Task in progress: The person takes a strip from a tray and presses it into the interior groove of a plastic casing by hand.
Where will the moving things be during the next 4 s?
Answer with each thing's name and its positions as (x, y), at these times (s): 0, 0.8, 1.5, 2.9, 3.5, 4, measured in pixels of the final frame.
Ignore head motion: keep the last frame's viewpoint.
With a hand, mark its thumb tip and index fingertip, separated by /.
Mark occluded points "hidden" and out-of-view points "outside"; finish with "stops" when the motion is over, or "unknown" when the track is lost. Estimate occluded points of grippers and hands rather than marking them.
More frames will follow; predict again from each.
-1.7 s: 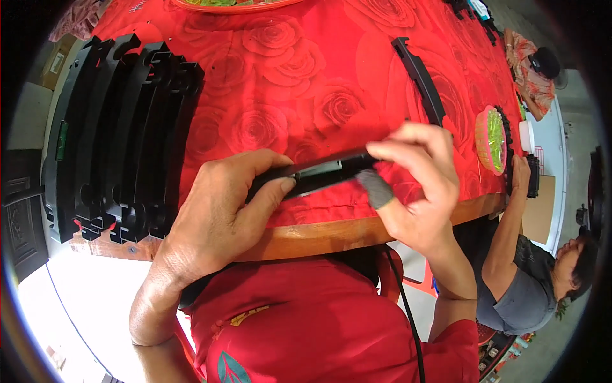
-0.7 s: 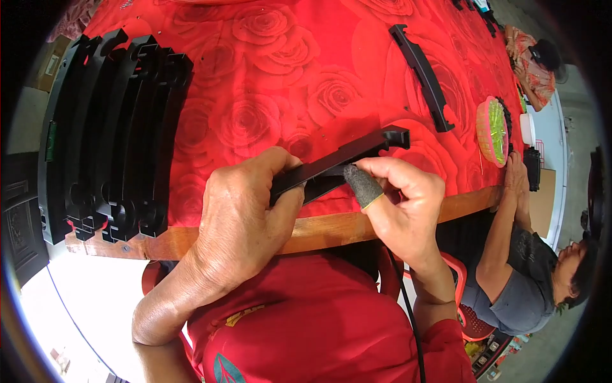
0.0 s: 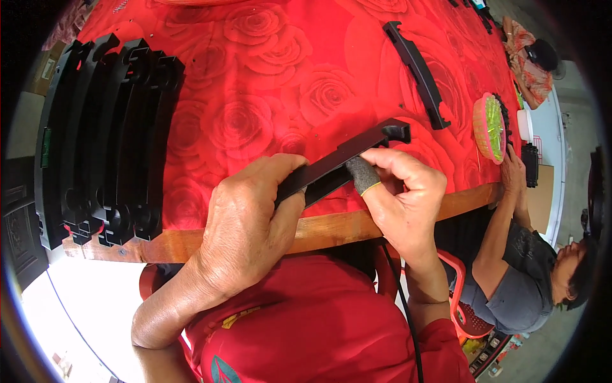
long black plastic casing: (316, 175) (326, 178) (324, 168) (311, 190) (306, 200) (307, 203)
left hand: (291, 190)/(297, 170) (317, 201)/(316, 179) (309, 194)/(308, 165) (299, 208)/(299, 184) (298, 224)/(298, 192) (298, 228)/(299, 200)
right hand: (360, 173)/(358, 150) (347, 178)/(346, 157) (331, 162)/(370, 108) (305, 206)/(326, 131) (293, 225)/(306, 172) (294, 227)/(301, 183)

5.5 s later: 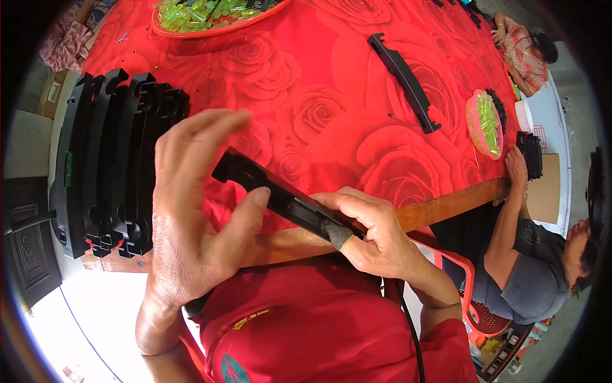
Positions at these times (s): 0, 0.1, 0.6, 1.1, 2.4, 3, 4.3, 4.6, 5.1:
long black plastic casing: (295, 205) (299, 213) (303, 217) (313, 223) (314, 221) (314, 219) (314, 219) (315, 220) (320, 218)
left hand: (244, 189)/(225, 111) (249, 199)/(256, 143) (280, 223)/(286, 212) (299, 232)/(303, 221) (298, 234)/(302, 218) (308, 233)/(302, 224) (294, 234)/(306, 218) (298, 234)/(310, 218) (323, 235)/(313, 222)
right hand: (333, 231)/(313, 200) (336, 230)/(316, 200) (346, 227)/(326, 203) (356, 226)/(341, 207) (341, 230)/(336, 210) (339, 225)/(347, 214) (340, 224)/(338, 213) (342, 224)/(344, 213) (341, 224)/(346, 212)

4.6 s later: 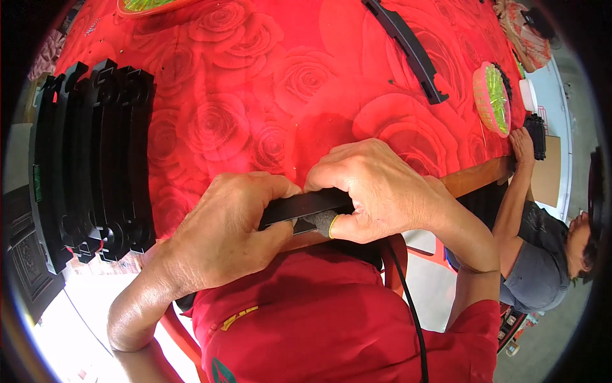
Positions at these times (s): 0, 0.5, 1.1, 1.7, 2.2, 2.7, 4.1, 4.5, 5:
long black plastic casing: (300, 209) (305, 206) (308, 203) (313, 194) (313, 195) (312, 189) (325, 249) (294, 187) (289, 191)
left hand: (279, 227)/(293, 206) (309, 228)/(297, 211) (297, 219)/(294, 205) (277, 215)/(283, 197) (279, 214)/(287, 194) (283, 209)/(284, 183) (290, 235)/(281, 216) (260, 209)/(254, 188) (252, 210)/(259, 187)
right hand: (332, 212)/(334, 198) (331, 212)/(337, 197) (342, 205)/(344, 190) (364, 193)/(343, 175) (362, 192)/(343, 179) (354, 193)/(347, 172) (349, 230)/(367, 204) (339, 187)/(327, 159) (340, 192)/(317, 171)

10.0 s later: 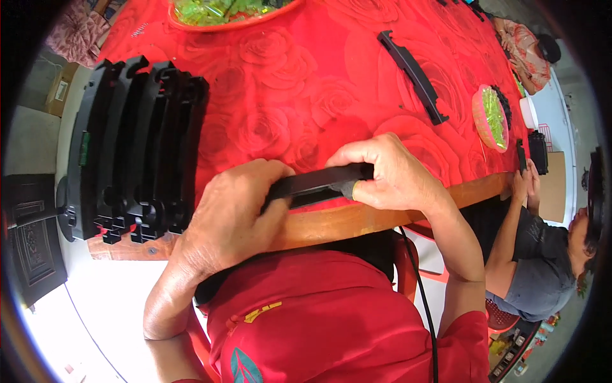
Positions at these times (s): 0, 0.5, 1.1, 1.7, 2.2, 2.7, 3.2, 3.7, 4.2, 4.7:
long black plastic casing: (314, 184) (310, 172) (311, 175) (309, 177) (310, 177) (311, 183) (314, 186) (312, 185) (314, 188) (317, 187)
left hand: (283, 200)/(287, 182) (297, 183)/(291, 171) (300, 184)/(295, 173) (298, 187)/(288, 174) (293, 187)/(287, 176) (298, 199)/(292, 188) (296, 201)/(293, 193) (296, 200)/(289, 193) (304, 203)/(294, 194) (297, 203)/(293, 190)
right hand: (356, 187)/(332, 170) (336, 177)/(322, 164) (331, 179)/(316, 164) (335, 183)/(318, 168) (334, 180)/(320, 165) (354, 185)/(328, 168) (349, 185)/(326, 170) (349, 188)/(327, 171) (346, 190)/(322, 178) (348, 191)/(326, 177)

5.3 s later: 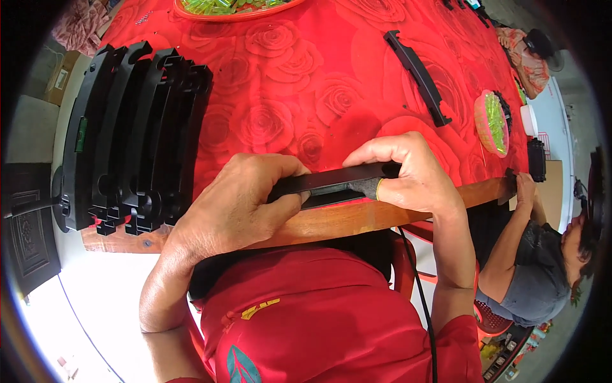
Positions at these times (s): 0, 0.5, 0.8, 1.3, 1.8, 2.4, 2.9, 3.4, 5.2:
long black plastic casing: (325, 183) (330, 187) (334, 188) (331, 184) (330, 185) (313, 139) (310, 135) (304, 141) (309, 153)
left hand: (294, 197)/(299, 185) (297, 202)/(305, 190) (293, 204)/(307, 186) (287, 203)/(304, 180) (289, 201)/(302, 181) (301, 160)/(298, 146) (303, 157)/(295, 141) (302, 139)/(300, 136) (327, 153)/(314, 149)
right hand: (365, 188)/(348, 169) (376, 194)/(353, 172) (382, 193)/(359, 171) (378, 186)/(353, 166) (372, 184)/(350, 168) (336, 163)/(350, 126) (321, 170)/(330, 128) (304, 164)/(320, 98) (303, 169)/(315, 125)

